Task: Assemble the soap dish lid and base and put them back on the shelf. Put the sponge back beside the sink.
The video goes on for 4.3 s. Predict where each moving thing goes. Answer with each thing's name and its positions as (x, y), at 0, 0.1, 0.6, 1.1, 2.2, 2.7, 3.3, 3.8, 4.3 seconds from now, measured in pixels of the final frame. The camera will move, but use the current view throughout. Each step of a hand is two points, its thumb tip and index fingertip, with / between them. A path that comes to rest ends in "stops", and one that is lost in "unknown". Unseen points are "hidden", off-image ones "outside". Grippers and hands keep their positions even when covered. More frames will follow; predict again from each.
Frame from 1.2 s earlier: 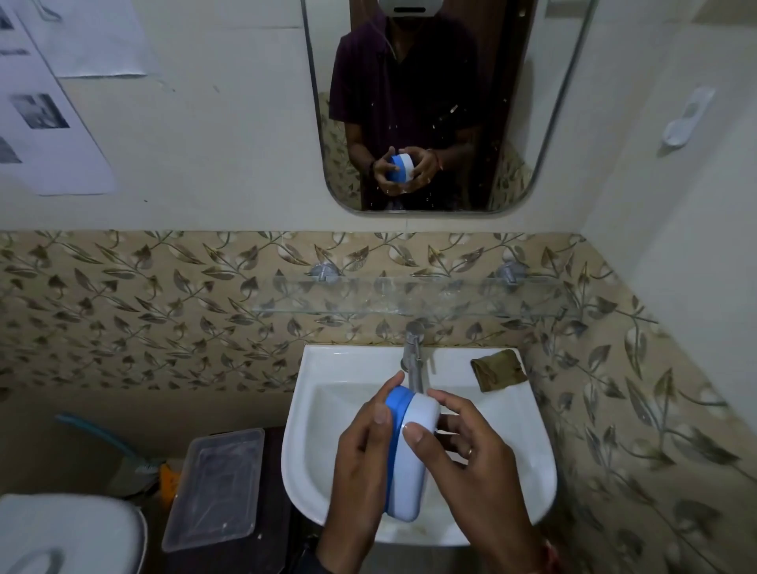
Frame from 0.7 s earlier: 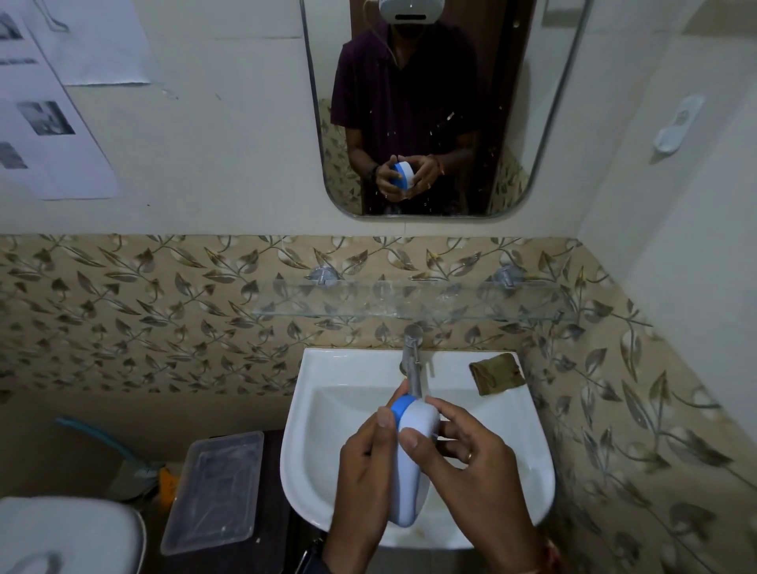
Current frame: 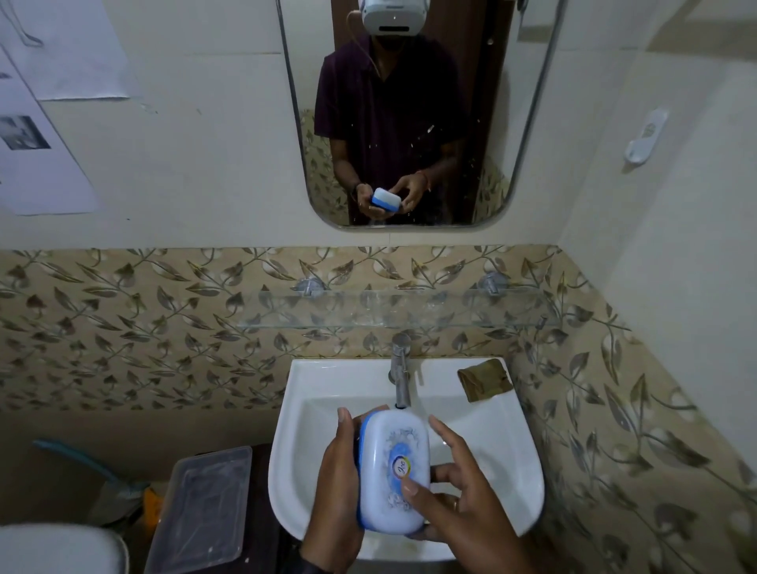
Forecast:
white and blue soap dish: (394, 471) (410, 457) (419, 423) (408, 297) (406, 294) (406, 294) (406, 294) (406, 294) hidden
olive-green sponge pad: (484, 380) (484, 380) (484, 380) (484, 380) (484, 380) hidden hidden (336, 464) (208, 488)
left hand: (353, 411)/(399, 423) (356, 413)/(386, 415) (391, 439)/(372, 405) (386, 302)/(384, 294) (478, 387)/(484, 390) unknown
right hand: (400, 489)/(427, 420) (407, 482)/(442, 415) (444, 439)/(458, 431) (425, 314)/(441, 291) (483, 419)/(475, 431) unknown

